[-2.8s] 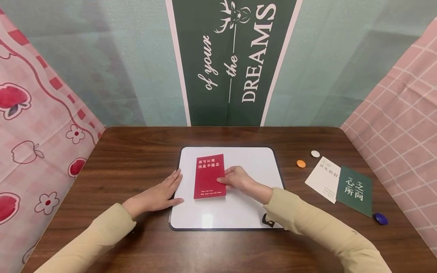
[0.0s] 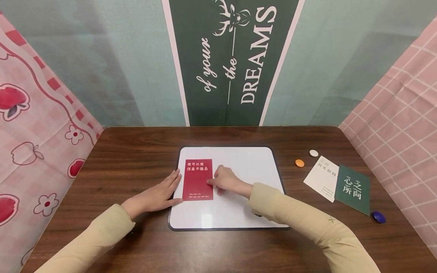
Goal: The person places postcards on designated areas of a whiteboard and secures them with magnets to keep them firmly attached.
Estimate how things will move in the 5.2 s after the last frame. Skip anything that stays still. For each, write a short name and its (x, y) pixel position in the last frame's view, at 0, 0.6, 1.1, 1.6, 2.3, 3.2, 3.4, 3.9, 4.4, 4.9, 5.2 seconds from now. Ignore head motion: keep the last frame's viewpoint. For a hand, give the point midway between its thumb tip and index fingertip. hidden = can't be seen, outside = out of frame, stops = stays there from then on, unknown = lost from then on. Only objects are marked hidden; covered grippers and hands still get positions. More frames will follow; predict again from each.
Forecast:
right hand: (214, 183) (231, 171) (248, 165) (262, 159) (277, 158) (293, 159) (296, 158) (301, 159) (306, 161) stops

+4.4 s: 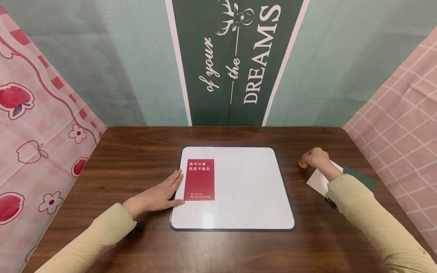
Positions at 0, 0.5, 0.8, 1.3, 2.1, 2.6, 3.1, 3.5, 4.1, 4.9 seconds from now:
orange round magnet: (302, 164) (302, 164) (302, 163) (300, 163) (292, 159) (285, 157) (277, 158) (269, 159) (258, 159) (247, 159)
right hand: (309, 161) (310, 163) (308, 164) (307, 164) (298, 159) (292, 157) (284, 158) (275, 158) (263, 157) (252, 157)

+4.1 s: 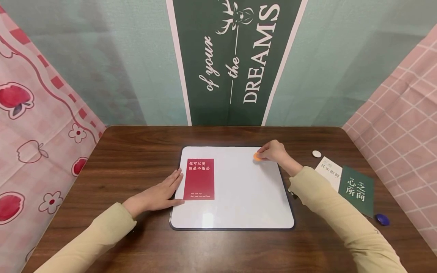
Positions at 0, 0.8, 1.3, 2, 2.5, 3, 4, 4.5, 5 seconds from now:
orange round magnet: (258, 157) (247, 157) (239, 156) (230, 156) (224, 156) (217, 155) (206, 156) (202, 156) (200, 154)
right hand: (263, 155) (252, 156) (244, 155) (234, 154) (227, 154) (220, 153) (209, 153) (205, 153) (203, 151)

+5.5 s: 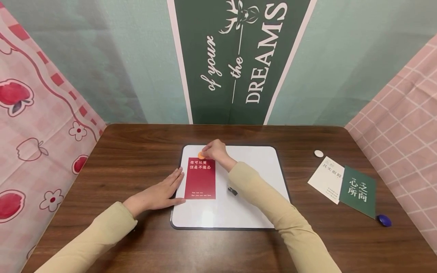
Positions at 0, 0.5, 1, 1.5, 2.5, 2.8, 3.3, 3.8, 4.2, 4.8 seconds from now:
right hand: (204, 152) (204, 155) (206, 156) (211, 157) (228, 166) (232, 167) (240, 168) (249, 168) (255, 167) (269, 166)

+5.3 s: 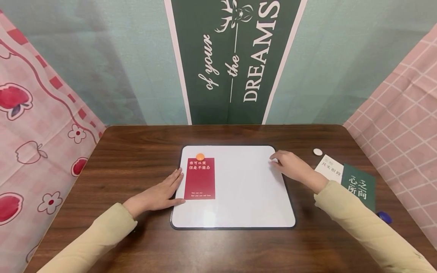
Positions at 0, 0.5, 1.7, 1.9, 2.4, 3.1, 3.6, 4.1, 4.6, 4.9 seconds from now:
right hand: (277, 162) (286, 162) (311, 162) (316, 163) (329, 165) (349, 165) (362, 169) (370, 174) (379, 181) (383, 187)

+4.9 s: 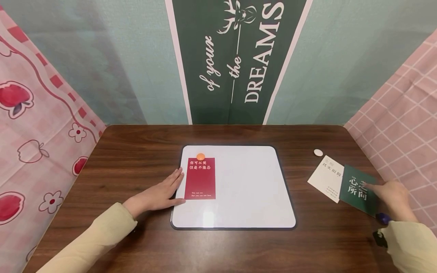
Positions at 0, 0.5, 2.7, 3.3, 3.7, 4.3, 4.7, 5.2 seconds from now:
dark green postcard: (358, 190) hidden (361, 193) (352, 193) (345, 189) (336, 186) (329, 183) (318, 180)

